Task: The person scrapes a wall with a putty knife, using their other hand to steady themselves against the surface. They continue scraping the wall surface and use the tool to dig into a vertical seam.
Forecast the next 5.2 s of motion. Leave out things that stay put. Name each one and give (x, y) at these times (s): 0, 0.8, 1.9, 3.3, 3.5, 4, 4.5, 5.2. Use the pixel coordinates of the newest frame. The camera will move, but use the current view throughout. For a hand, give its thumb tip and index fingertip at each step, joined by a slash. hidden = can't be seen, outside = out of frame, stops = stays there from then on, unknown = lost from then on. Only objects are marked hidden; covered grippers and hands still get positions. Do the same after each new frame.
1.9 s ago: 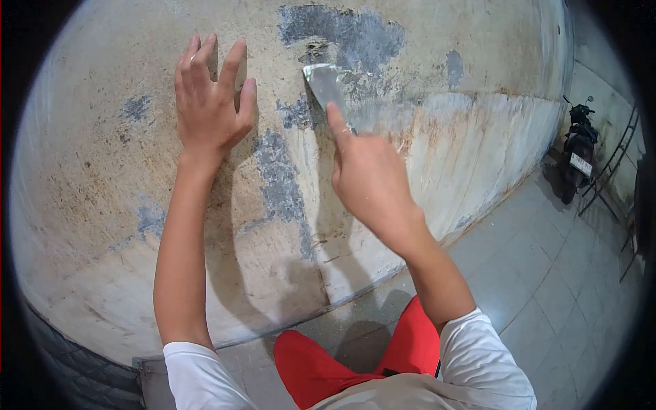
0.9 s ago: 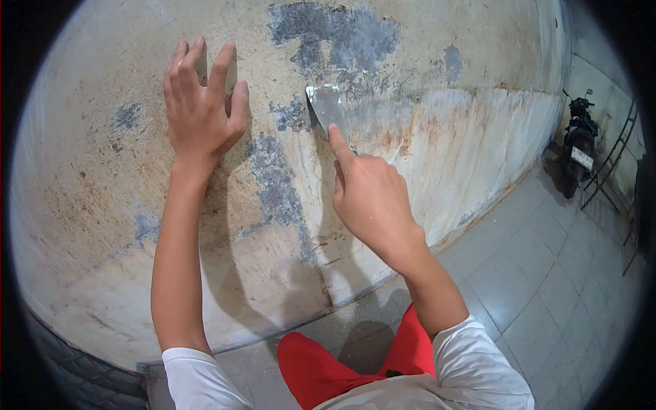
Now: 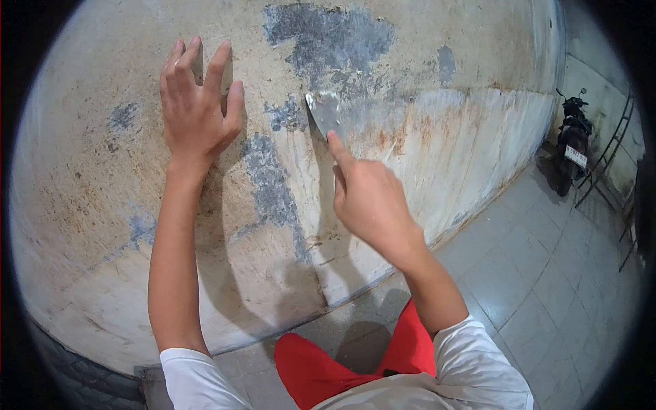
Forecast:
metal putty knife with dark handle: (329, 123) (339, 130) (380, 225) (348, 140) (351, 122) (334, 129) (328, 122) (318, 122)
right hand: (342, 173)/(337, 134) (351, 179)/(346, 144) (387, 221)/(378, 194) (353, 168)/(344, 129) (352, 162)/(341, 121) (340, 164)/(327, 122) (332, 167)/(320, 124) (323, 165)/(309, 124)

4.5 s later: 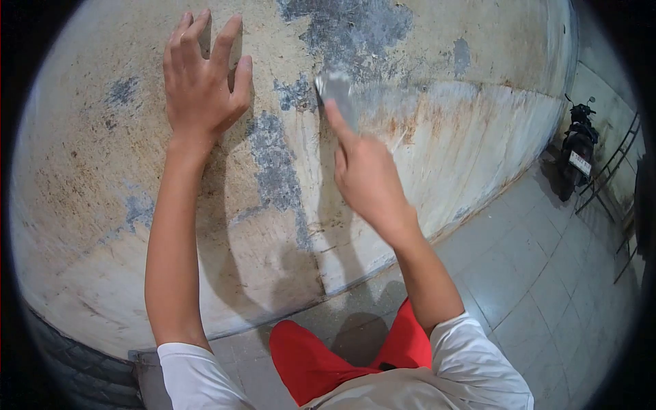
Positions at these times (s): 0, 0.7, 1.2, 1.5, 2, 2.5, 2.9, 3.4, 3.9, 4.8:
metal putty knife with dark handle: (340, 104) (331, 103) (325, 104) (323, 111) (316, 63) (322, 74) (319, 70) (334, 28) (312, 84) (323, 42)
right hand: (343, 150)/(332, 106) (334, 148)/(321, 105) (329, 144)/(319, 102) (329, 147)/(319, 104) (318, 111)/(307, 66) (323, 114)/(311, 72) (322, 102)/(309, 65) (331, 69)/(322, 32) (318, 127)/(303, 85) (319, 83)/(313, 43)

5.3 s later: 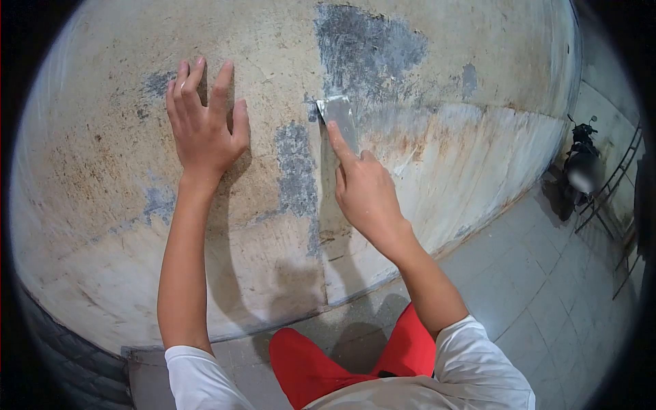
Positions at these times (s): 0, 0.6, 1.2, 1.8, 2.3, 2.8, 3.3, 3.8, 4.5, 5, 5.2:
metal putty knife with dark handle: (342, 125) (339, 113) (337, 114) (332, 99) (327, 124) (328, 93) (329, 126) (333, 76) (336, 58) (331, 89) (333, 66)
right hand: (345, 164)/(336, 122) (341, 151)/(334, 110) (338, 156)/(330, 115) (329, 141)/(323, 95) (329, 166)/(320, 125) (327, 136)/(319, 92) (330, 166)/(320, 127) (331, 115)/(324, 75) (335, 91)/(324, 55) (333, 127)/(324, 91) (330, 105)/(323, 66)

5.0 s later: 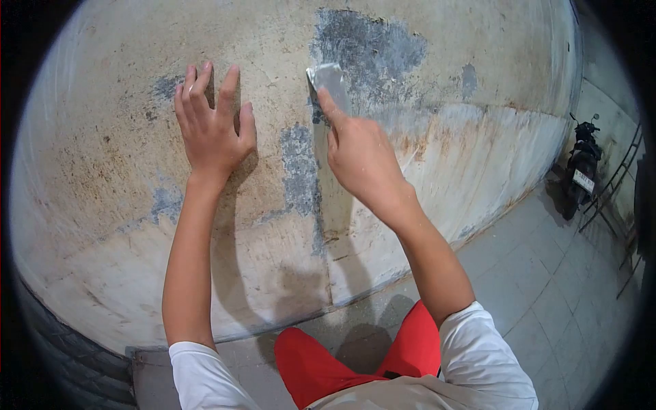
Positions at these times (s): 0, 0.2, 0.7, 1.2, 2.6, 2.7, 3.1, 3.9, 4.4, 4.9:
metal putty knife with dark handle: (333, 91) (334, 70) (335, 53) (337, 46) (392, 31) (387, 50) (419, 51) (401, 62) (362, 145) (369, 95)
right hand: (336, 128)/(327, 93) (332, 107)/(325, 70) (335, 88)/(328, 49) (337, 76)/(330, 46) (387, 53)/(381, 28) (389, 64)/(383, 40) (410, 74)/(406, 53) (395, 88)/(398, 55) (362, 180)/(357, 141) (362, 132)/(364, 92)

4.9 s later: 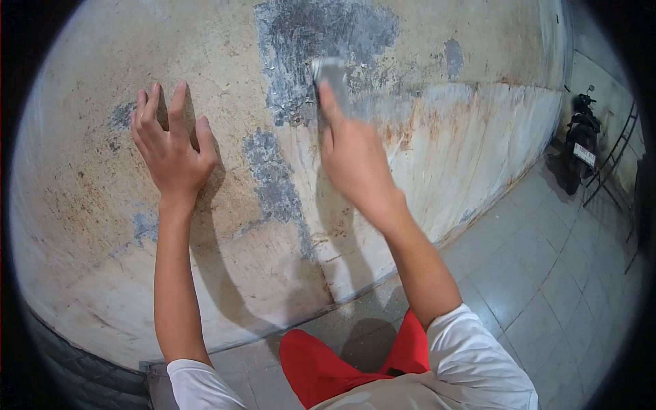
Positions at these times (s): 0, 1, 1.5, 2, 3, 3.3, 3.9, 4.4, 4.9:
metal putty knife with dark handle: (334, 86) (365, 95) (364, 110) (389, 83) (396, 82) (405, 72) (407, 54) (408, 54) (387, 101)
right hand: (331, 129)/(329, 84) (354, 136)/(358, 98) (362, 133)/(362, 98) (378, 117)/(381, 86) (395, 97)/(395, 72) (405, 84)/(403, 61) (404, 72)/(405, 48) (397, 81)/(400, 55) (382, 119)/(386, 92)

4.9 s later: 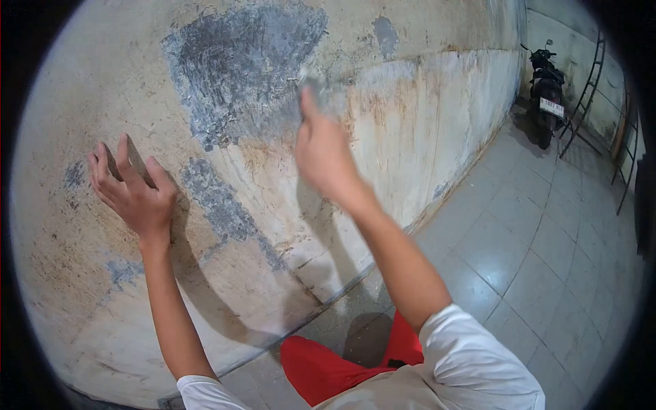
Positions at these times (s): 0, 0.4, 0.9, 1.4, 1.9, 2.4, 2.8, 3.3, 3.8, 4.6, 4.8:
metal putty knife with dark handle: (313, 97) (318, 88) (338, 49) (335, 82) (340, 65) (377, 328) (372, 311) (383, 298) (397, 287) (360, 251) (322, 185)
right hand: (309, 118)/(311, 89) (309, 121)/(310, 90) (332, 74)/(330, 48) (326, 109)/(329, 77) (333, 89)/(332, 64) (363, 309)/(359, 307) (368, 304)/(365, 313) (376, 300)/(374, 297) (388, 288)/(387, 295) (362, 262)/(362, 241) (330, 210)/(322, 180)

